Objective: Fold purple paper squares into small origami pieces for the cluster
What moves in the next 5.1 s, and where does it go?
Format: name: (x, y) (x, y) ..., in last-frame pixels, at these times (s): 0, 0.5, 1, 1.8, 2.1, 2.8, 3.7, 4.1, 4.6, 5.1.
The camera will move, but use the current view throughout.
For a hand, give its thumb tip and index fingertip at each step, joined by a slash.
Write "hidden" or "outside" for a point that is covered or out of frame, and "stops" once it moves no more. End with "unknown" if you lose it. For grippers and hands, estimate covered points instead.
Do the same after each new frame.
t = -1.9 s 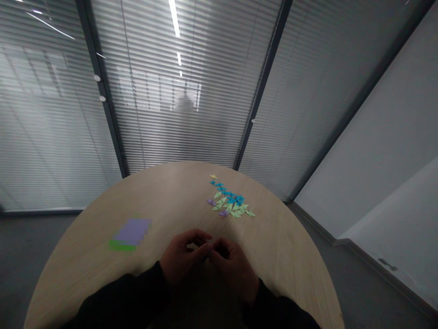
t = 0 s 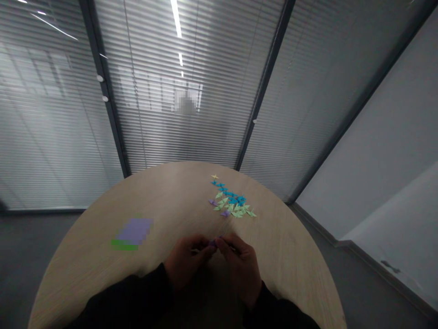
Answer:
left hand: (217, 247)/(216, 250) (214, 245)/(209, 255) (212, 238)/(208, 232) (207, 234)/(209, 233) (207, 236)/(210, 232) (208, 238)/(211, 234) stops
right hand: (217, 239)/(214, 246) (222, 234)/(218, 236) (219, 238)/(216, 241) (214, 245)/(210, 243) stops

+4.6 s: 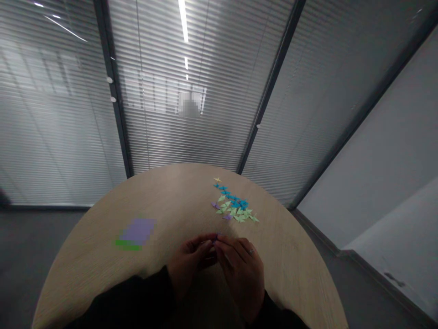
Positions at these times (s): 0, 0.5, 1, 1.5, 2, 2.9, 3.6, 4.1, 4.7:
left hand: (212, 242)/(216, 237) (214, 242)/(216, 236) (210, 240)/(211, 235) (211, 239)/(210, 236) (213, 241)/(213, 238) (214, 243)/(215, 240) (216, 247)/(219, 244) (214, 248)/(219, 241) (213, 241)/(209, 242)
right hand: (219, 248)/(214, 244) (217, 247)/(214, 244) (219, 250)/(214, 247) (219, 247)/(216, 248) (220, 246)/(216, 249) (219, 248)/(216, 246) (220, 245)/(217, 251) (219, 249)/(215, 253) (218, 244)/(217, 237)

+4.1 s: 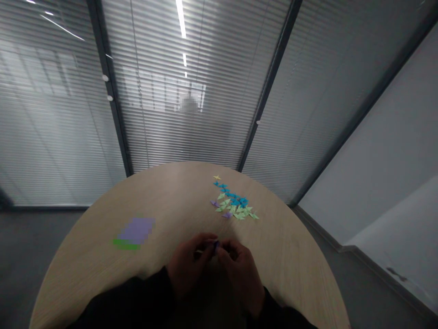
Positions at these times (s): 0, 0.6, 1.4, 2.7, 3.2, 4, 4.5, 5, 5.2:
small folded purple paper: (216, 245) (208, 240) (211, 246) (217, 246) (217, 244) (216, 244) stops
left hand: (214, 246)/(218, 239) (212, 239)/(208, 240) (217, 247)/(214, 248) (218, 243)/(219, 246) (216, 240)/(218, 241) (215, 240)/(213, 247) stops
right hand: (218, 247)/(214, 252) (218, 242)/(216, 235) (217, 248)/(217, 248) (221, 249)/(217, 240) (222, 248)/(218, 242) (222, 242)/(217, 244) (223, 243)/(218, 245) stops

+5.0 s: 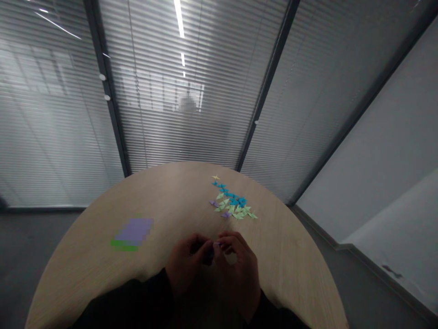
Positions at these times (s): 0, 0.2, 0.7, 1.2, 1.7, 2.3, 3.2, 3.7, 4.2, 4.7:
left hand: (214, 241)/(213, 249) (215, 241)/(212, 249) (212, 238)/(213, 240) (214, 245)/(214, 245) (214, 246)/(215, 248) (211, 246)/(212, 236) (207, 250)/(212, 250) (206, 252)/(212, 248) (206, 254)/(213, 247) (211, 251)/(214, 244)
right hand: (218, 246)/(216, 247) (222, 242)/(217, 248) (223, 237)/(218, 235) (214, 243)/(209, 245) (215, 243)/(211, 248) (215, 244)/(213, 249) (214, 245)/(213, 252) (213, 248)/(212, 257) (213, 251)/(213, 255) (218, 247)/(218, 252)

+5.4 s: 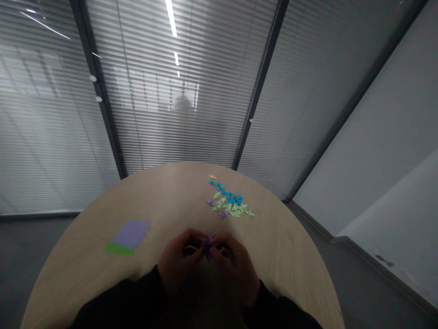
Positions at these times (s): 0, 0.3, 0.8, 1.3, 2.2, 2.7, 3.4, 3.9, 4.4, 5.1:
small folded purple paper: (207, 245) (206, 245) (207, 246) (208, 243) (208, 242) (211, 245) (211, 252) (211, 254) (211, 249) (214, 240)
left hand: (208, 246)/(206, 242) (208, 247)/(204, 237) (209, 244)/(206, 249) (209, 243)/(206, 249) (211, 242)/(207, 242) (215, 244)/(210, 245) (211, 247)/(210, 245) (212, 250)/(213, 248) (210, 245)/(209, 244) (210, 245)/(212, 244)
right hand: (212, 249)/(210, 246) (212, 245)/(207, 245) (210, 249)/(209, 245) (211, 245)/(208, 246) (216, 240)/(212, 240) (214, 239)/(214, 244) (213, 256)/(209, 245) (216, 256)/(216, 257) (215, 247)/(217, 249) (211, 244)/(209, 247)

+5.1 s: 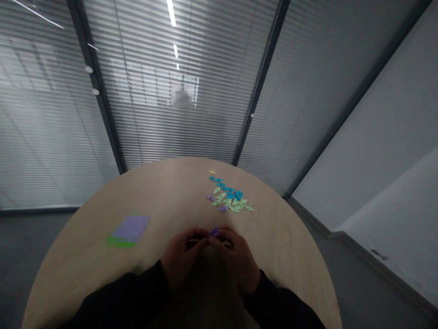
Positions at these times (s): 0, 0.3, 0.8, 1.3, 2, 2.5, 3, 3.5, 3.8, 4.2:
small folded purple paper: (214, 234) (213, 234) (212, 235) (211, 235) (211, 237) (214, 236) (212, 238) (212, 241) stops
right hand: (211, 238)/(208, 241) (211, 236)/(208, 240) (213, 234)/(209, 237) (212, 235)/(207, 237) (215, 236)/(217, 232) (213, 240)/(212, 237) (214, 240)/(213, 236) (214, 240)/(212, 237) stops

